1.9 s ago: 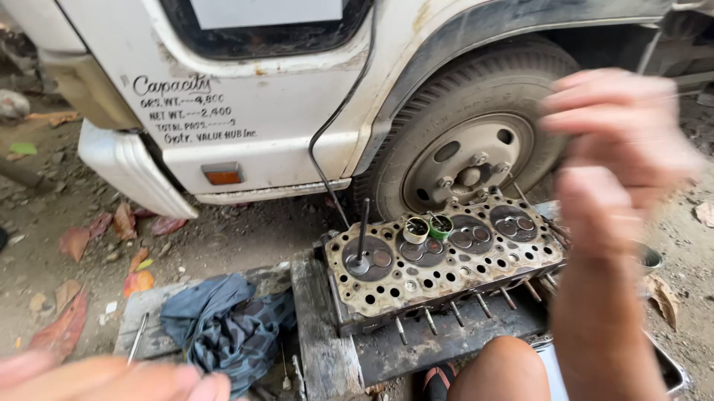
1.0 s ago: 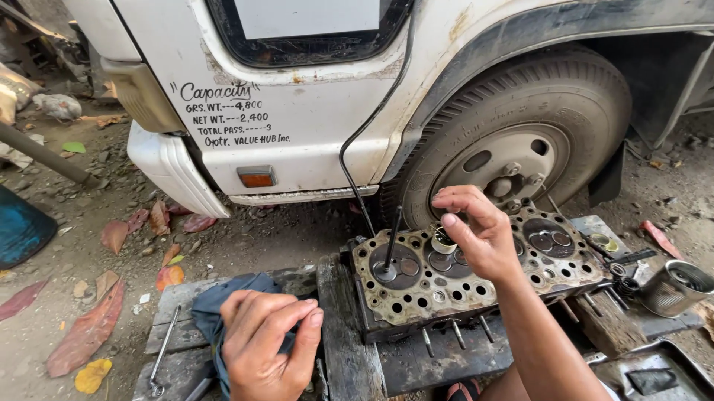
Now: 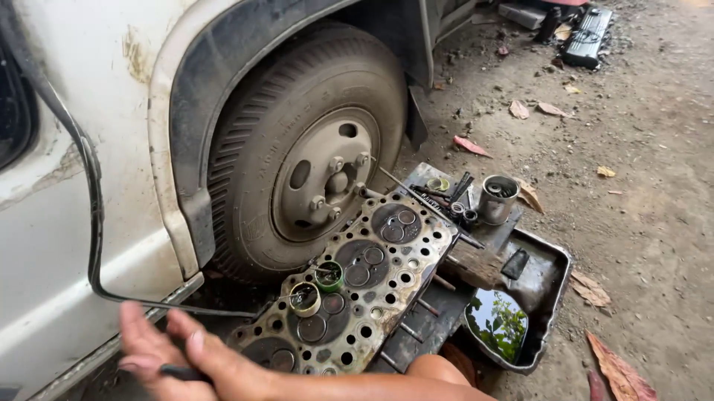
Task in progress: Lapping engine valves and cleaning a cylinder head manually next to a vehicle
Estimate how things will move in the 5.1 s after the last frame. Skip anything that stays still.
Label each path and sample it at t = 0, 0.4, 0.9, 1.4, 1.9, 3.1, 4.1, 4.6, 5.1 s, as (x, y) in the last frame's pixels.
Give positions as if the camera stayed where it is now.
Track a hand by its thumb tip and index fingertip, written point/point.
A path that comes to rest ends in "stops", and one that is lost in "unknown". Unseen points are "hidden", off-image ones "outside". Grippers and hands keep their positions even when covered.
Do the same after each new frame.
black valve lapping stick with suction cup: (183, 372) (199, 391) hidden hidden hidden hidden hidden hidden hidden
left hand: (192, 380)/(188, 297) (174, 378)/(185, 290) (211, 356)/(190, 294) (214, 355)/(196, 302) (163, 359)/(151, 293) (212, 371)/(178, 316) (215, 363)/(177, 307) (173, 358)/(155, 288) (145, 344)/(120, 285)
right hand: (198, 355)/(153, 316) (196, 343)/(173, 330) (207, 322)/(193, 306) (207, 305)/(181, 284) (168, 288)/(139, 271) (195, 297)/(171, 268) (193, 306)/(158, 290) (202, 308)/(165, 303) (205, 311)/(171, 300)

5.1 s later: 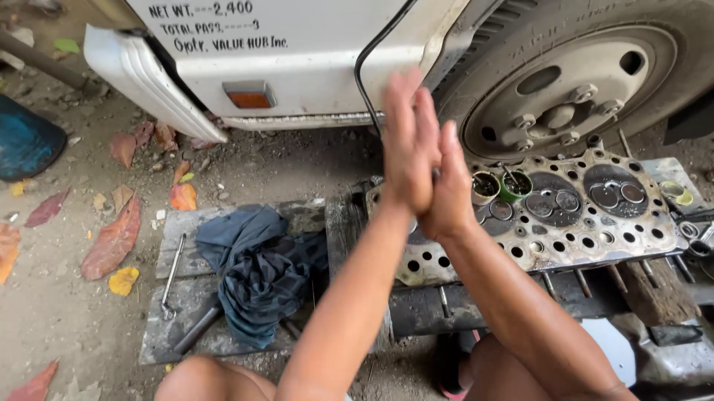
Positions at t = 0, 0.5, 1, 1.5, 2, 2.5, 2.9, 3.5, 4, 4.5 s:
left hand: (429, 111)/(422, 52) (460, 153)/(449, 92) (409, 88)/(402, 38) (432, 159)/(422, 108) (432, 134)/(418, 73) (478, 180)/(445, 119) (419, 114)/(409, 73) (463, 173)/(460, 116) (463, 151)/(428, 95) (402, 112)/(390, 66)
right hand: (450, 128)/(415, 102) (476, 124)/(442, 93) (438, 129)/(408, 100) (460, 123)/(434, 92) (445, 131)/(402, 111) (454, 132)/(427, 104) (444, 146)/(401, 129) (459, 133)/(431, 102) (457, 136)/(428, 118) (446, 137)/(406, 105)

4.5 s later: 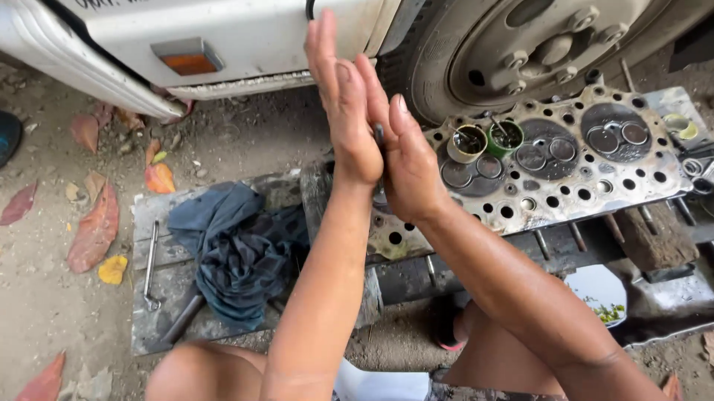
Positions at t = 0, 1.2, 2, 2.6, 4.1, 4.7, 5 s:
black valve lapping stick with suction cup: (379, 143) hidden hidden hidden (384, 125) stops
left hand: (342, 75)/(327, 18) (408, 167)/(396, 92) (383, 124)/(364, 55) (433, 198)/(417, 109) (350, 65)/(332, 13) (417, 155)/(401, 72) (406, 148)/(388, 77)
right hand: (398, 101)/(354, 66) (414, 86)/(389, 52) (409, 112)/(383, 77) (424, 104)/(397, 67) (391, 93)/(347, 73) (422, 89)/(383, 60) (409, 104)/(394, 59)

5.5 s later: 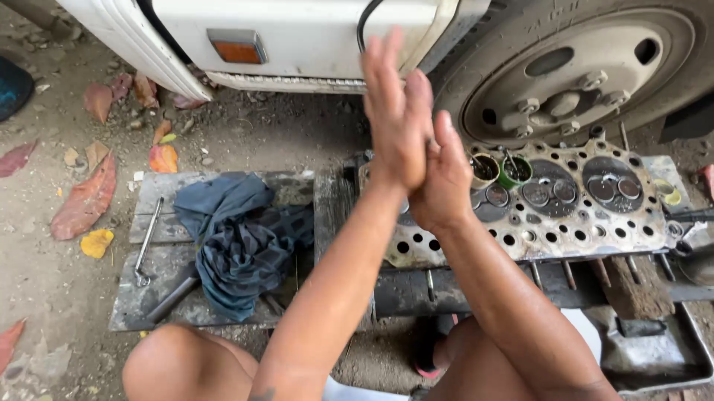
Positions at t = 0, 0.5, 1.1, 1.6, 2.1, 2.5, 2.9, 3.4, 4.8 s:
black valve lapping stick with suction cup: (430, 147) (401, 211) hidden hidden (393, 205) (402, 204) (397, 201) hidden hidden
left hand: (411, 81)/(398, 28) (482, 204)/(474, 128) (426, 99)/(415, 51) (467, 185)/(456, 119) (455, 156)/(446, 89) (476, 170)/(468, 108) (426, 69)/(402, 20) (435, 93)/(417, 45) (488, 206)/(480, 127)
right hand: (446, 121)/(393, 116) (477, 126)/(445, 88) (479, 156)/(440, 113) (440, 143)/(418, 109) (460, 124)/(403, 114) (469, 125)/(446, 115) (471, 150)/(459, 87) (454, 122)/(417, 99) (442, 126)/(425, 88)

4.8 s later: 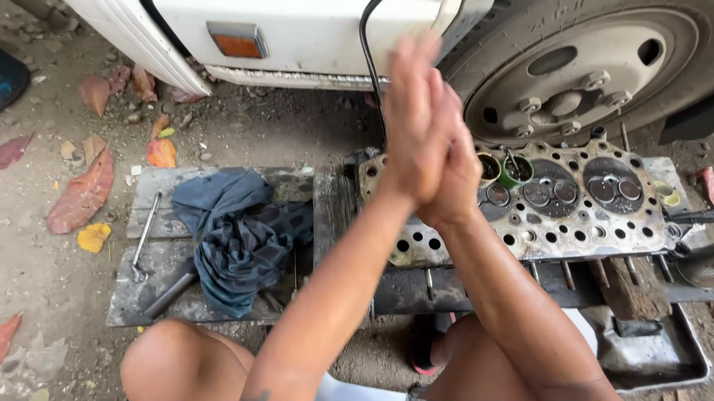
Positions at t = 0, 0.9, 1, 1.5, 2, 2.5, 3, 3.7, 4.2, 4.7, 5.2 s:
black valve lapping stick with suction cup: hidden hidden (430, 155) (413, 215) hidden hidden hidden hidden hidden hidden (440, 169)
left hand: (493, 197)/(486, 115) (484, 152)/(489, 152) (418, 84)/(412, 35) (498, 203)/(485, 126) (473, 144)/(468, 85) (454, 139)/(423, 79) (451, 146)/(447, 99) (446, 119)/(433, 70) (468, 110)/(435, 51) (472, 107)/(465, 48) (429, 97)/(428, 32)
right hand: (445, 114)/(428, 74) (461, 136)/(435, 101) (444, 123)/(399, 105) (463, 120)/(416, 101) (458, 128)/(428, 91) (465, 136)/(424, 104) (452, 118)/(414, 100) (444, 117)/(436, 97) (465, 118)/(432, 103) (460, 116)/(420, 95) (473, 116)/(436, 75)

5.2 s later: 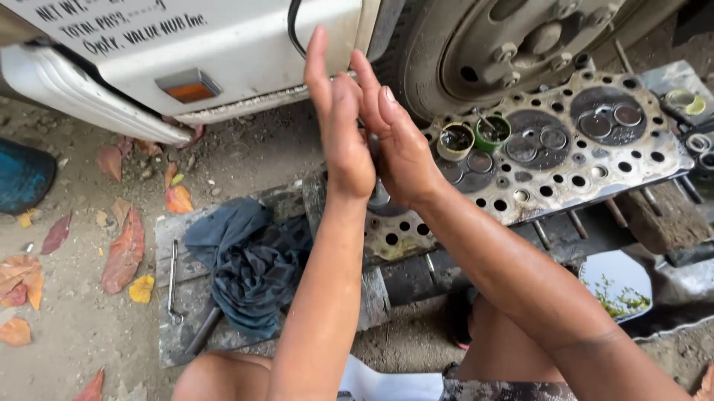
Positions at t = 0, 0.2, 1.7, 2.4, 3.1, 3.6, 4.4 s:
black valve lapping stick with suction cup: (374, 154) (371, 164) hidden hidden (358, 144) (362, 142) (367, 139)
left hand: (326, 92)/(318, 27) (325, 122)/(313, 57) (406, 172)/(397, 79) (330, 74)/(315, 14) (400, 162)/(389, 80) (390, 183)/(380, 94) (328, 77)/(310, 23)
right hand: (388, 94)/(353, 61) (379, 77)/(354, 33) (399, 80)/(366, 46) (383, 87)/(363, 54) (362, 100)/(337, 68) (386, 90)/(360, 58) (371, 90)/(337, 69)

